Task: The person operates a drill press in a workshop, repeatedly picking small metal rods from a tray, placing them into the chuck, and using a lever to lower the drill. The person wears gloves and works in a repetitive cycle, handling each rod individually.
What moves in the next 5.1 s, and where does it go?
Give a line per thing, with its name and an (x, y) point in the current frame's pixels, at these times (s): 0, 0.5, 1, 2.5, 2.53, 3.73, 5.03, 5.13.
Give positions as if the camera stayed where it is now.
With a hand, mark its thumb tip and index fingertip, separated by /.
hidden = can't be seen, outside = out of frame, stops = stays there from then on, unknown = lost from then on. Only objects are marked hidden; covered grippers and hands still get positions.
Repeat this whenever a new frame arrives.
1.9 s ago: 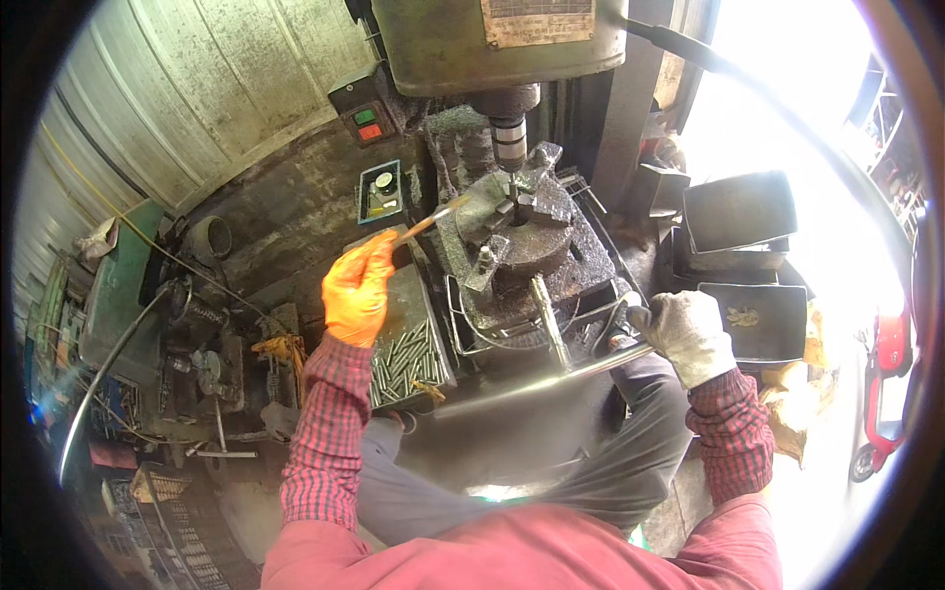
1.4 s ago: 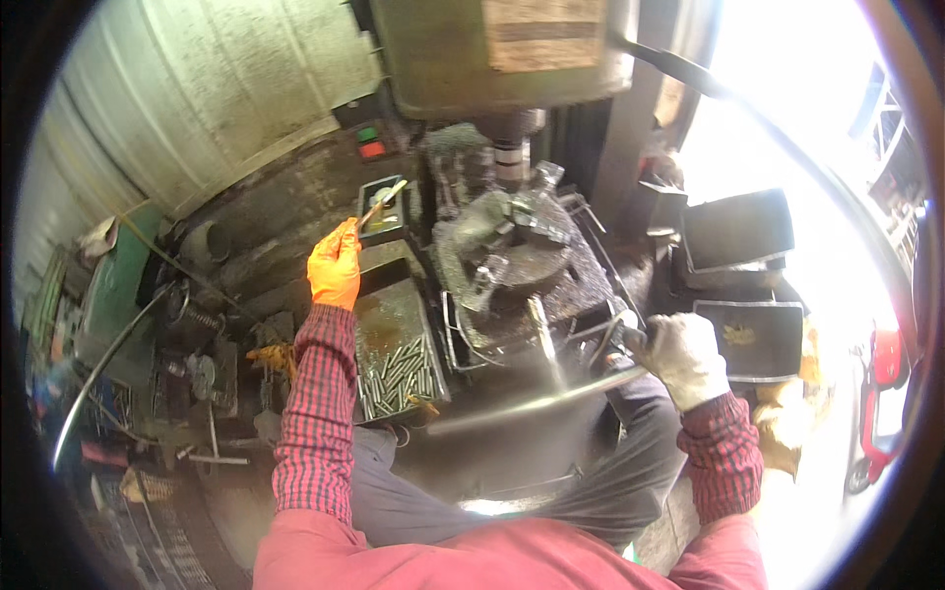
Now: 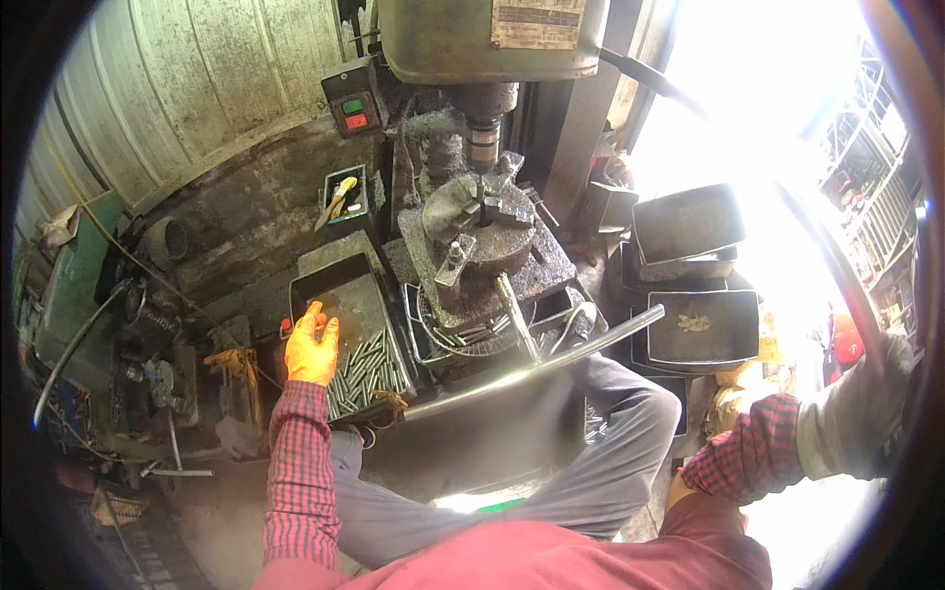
long steel drill feed lever: (783, 195) (771, 217) (773, 241) (735, 219) (734, 219) (767, 236) (790, 232) (786, 225)
left hand: (332, 325)/(316, 305) (339, 330)/(322, 306) (338, 337)/(322, 312) (352, 336)/(331, 311) (352, 336)/(331, 311) (339, 331)/(322, 304) stops
right hand: (901, 343)/(903, 356) (886, 367)/(869, 390) (872, 407)/(855, 410) (842, 386)/(831, 418) (841, 386)/(830, 417) (847, 397)/(820, 421) (871, 338)/(860, 368) (871, 338)/(863, 366)

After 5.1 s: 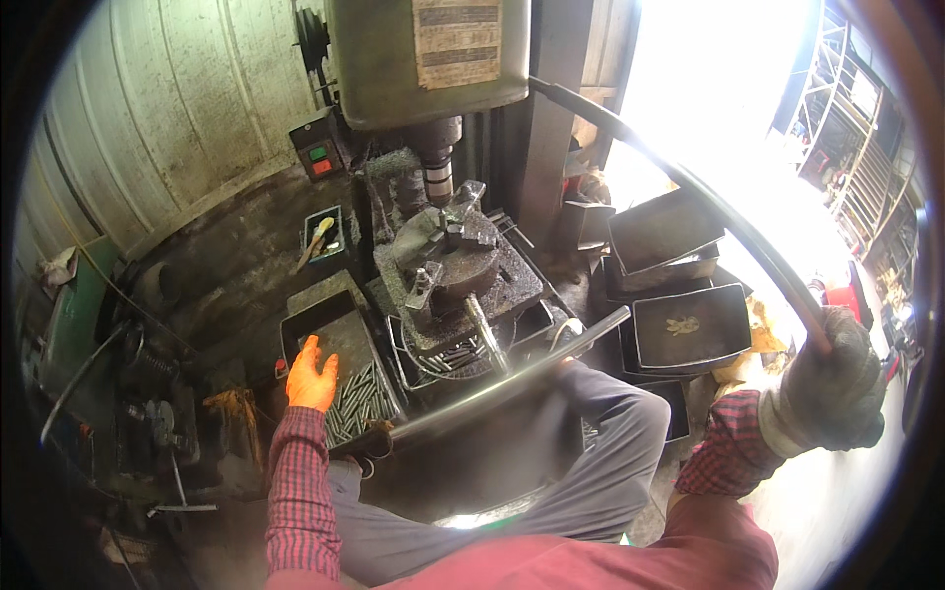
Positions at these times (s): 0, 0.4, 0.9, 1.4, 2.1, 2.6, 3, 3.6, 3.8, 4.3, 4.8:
long steel drill feed lever: (712, 199) (716, 193) (720, 181) (729, 169) (744, 153) stops
small metal rod: (446, 233) (446, 233) (446, 233) (446, 233) (446, 233) (446, 233) (442, 223) (440, 223) (421, 211) (390, 206) (423, 215)
left hand: (334, 360)/(312, 338) (334, 360)/(312, 338) (334, 360)/(313, 338) (336, 359)/(314, 336) (454, 437)/(441, 401) (494, 412)/(482, 370) (449, 235)/(428, 221) (444, 229)/(436, 230) (419, 208)/(417, 210) (398, 216)/(395, 207) (421, 215)/(418, 209)
right hand: (842, 295)/(838, 325) (856, 286)/(850, 309) (860, 276)/(865, 295) (868, 255)/(872, 285) (586, 298)/(585, 290) (579, 255)/(552, 279) (550, 332)/(550, 274) (465, 436)/(451, 379) (516, 429)/(504, 402) (564, 434)/(557, 400) (567, 446)/(558, 410)

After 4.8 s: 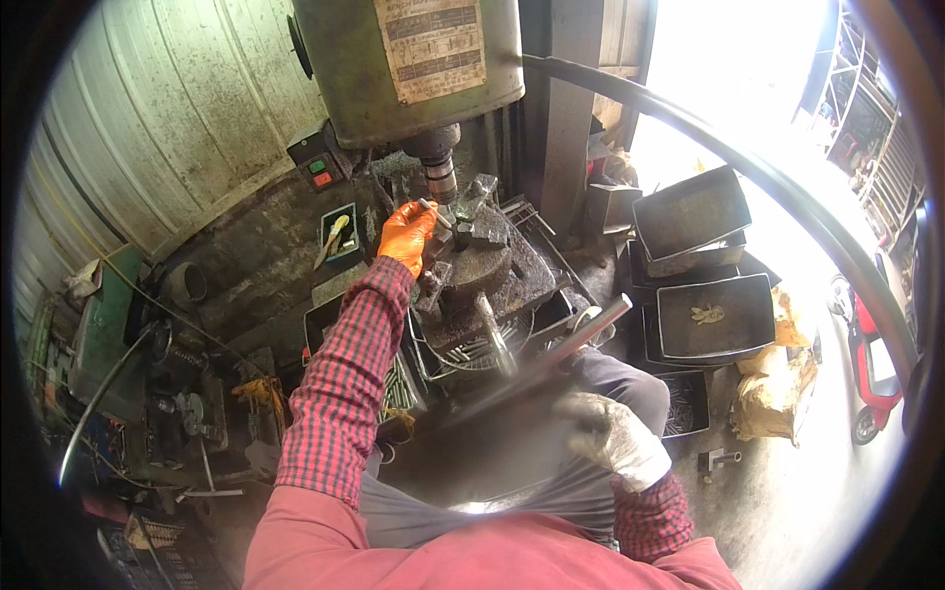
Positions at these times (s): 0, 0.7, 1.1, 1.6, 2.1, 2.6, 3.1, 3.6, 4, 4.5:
small wooden-handled brush: (331, 240) (331, 240) (331, 240) (331, 240) (331, 240) (331, 240) (327, 245) (321, 273) (422, 224) (325, 231)
small metal rod: (434, 212) (455, 219) (455, 219) (455, 216) (456, 216) (456, 226) stops
left hand: (433, 211)/(431, 205) (458, 227)/(452, 224) (457, 228)/(453, 224) (456, 227)/(453, 223) (461, 227)/(452, 217) (329, 261)/(298, 243) (314, 254)/(310, 251) (308, 282)/(307, 276) (389, 241)/(390, 232) (314, 244)/(309, 239)
right hand: (569, 447)/(563, 411) (564, 379)/(558, 342) (453, 446)/(450, 385) (419, 471)/(396, 415) (545, 337)/(573, 321) (565, 329)/(587, 329) (573, 324)/(588, 336) (562, 331)/(581, 323) stops

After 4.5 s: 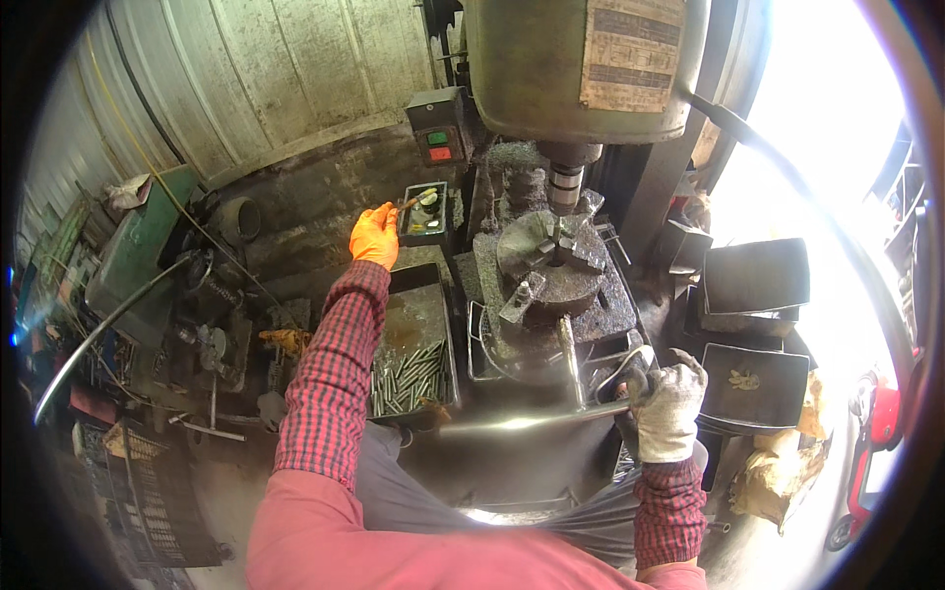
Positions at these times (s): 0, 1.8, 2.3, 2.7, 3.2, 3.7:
long steel drill feed lever: (845, 233) hidden hidden hidden (814, 297) (805, 300)
left hand: (392, 213)/(387, 206) (395, 310)/(379, 291) (394, 315)/(378, 294) stops

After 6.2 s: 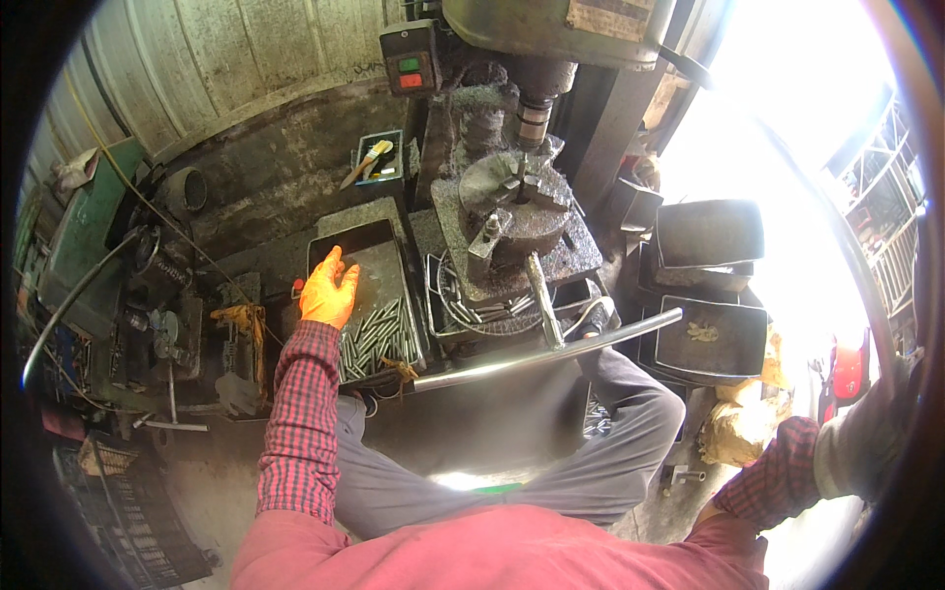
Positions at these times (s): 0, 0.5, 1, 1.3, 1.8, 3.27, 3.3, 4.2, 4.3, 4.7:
long steel drill feed lever: hidden hidden (815, 163) (847, 218) stops
yellow air blow gun: (402, 369) (402, 369) (402, 369) (406, 380) (436, 423) (528, 260) (525, 255) (549, 322) (596, 289) (558, 300)
left hand: (354, 271)/(335, 248) (351, 267)/(331, 246) (409, 361)/(400, 338) (413, 362)/(404, 373) (437, 387)/(437, 403) (368, 288)/(414, 300) (368, 288)/(414, 300) (355, 288)/(398, 298) (345, 285)/(390, 293) (284, 273)/(313, 262)

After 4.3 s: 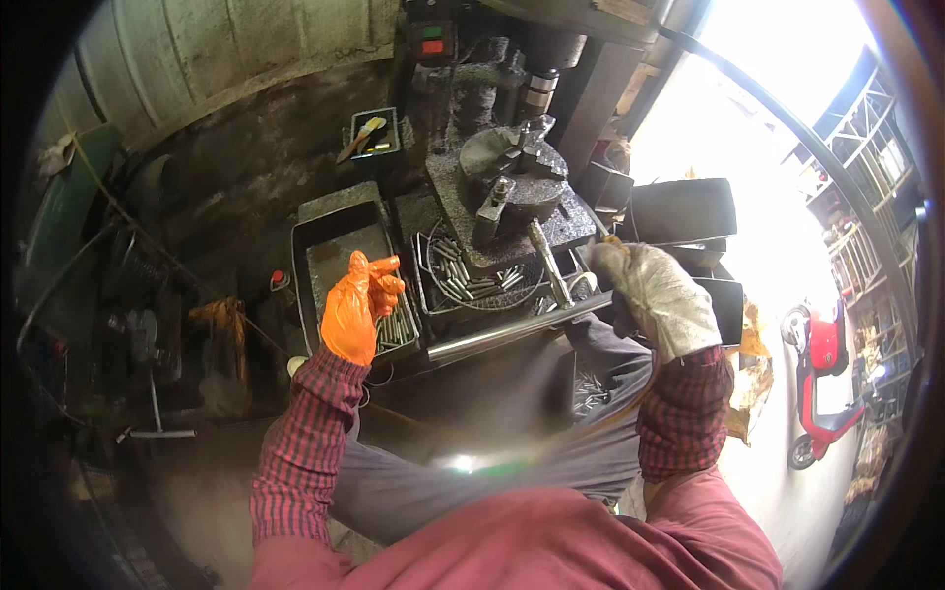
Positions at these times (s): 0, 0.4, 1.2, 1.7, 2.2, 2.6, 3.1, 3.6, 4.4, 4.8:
large T-handle chuck key: (569, 311) (569, 311) (569, 311) (569, 311) (570, 309) (562, 315) (611, 278) (567, 314) (574, 309) (574, 309)
small metal rod: (523, 140) (523, 140) (523, 140) (523, 140) (523, 140) (523, 140) (512, 147) (511, 146) (457, 137) (426, 150)
yellow air blow gun: (610, 242) (576, 253) (466, 303) (397, 344) (396, 347) (396, 347) (396, 347) (396, 347) (396, 347) hidden
left hand: (350, 256)/(394, 265) (281, 248)/(310, 238) (234, 256)/(262, 244) (237, 258)/(259, 247) (500, 356)/(484, 302) (492, 355)/(497, 326) (513, 152)/(498, 145) (512, 154)/(501, 151) (435, 123)/(444, 129) (399, 138)/(411, 143)
right hand: (596, 263)/(605, 275) (575, 280)/(579, 274) (455, 345)/(455, 310) (391, 350)/(404, 317) (686, 254)/(662, 245) (691, 231)/(669, 246) (696, 220)/(646, 229) (592, 309)/(609, 276) (611, 384)/(601, 347) (616, 377)/(606, 342)

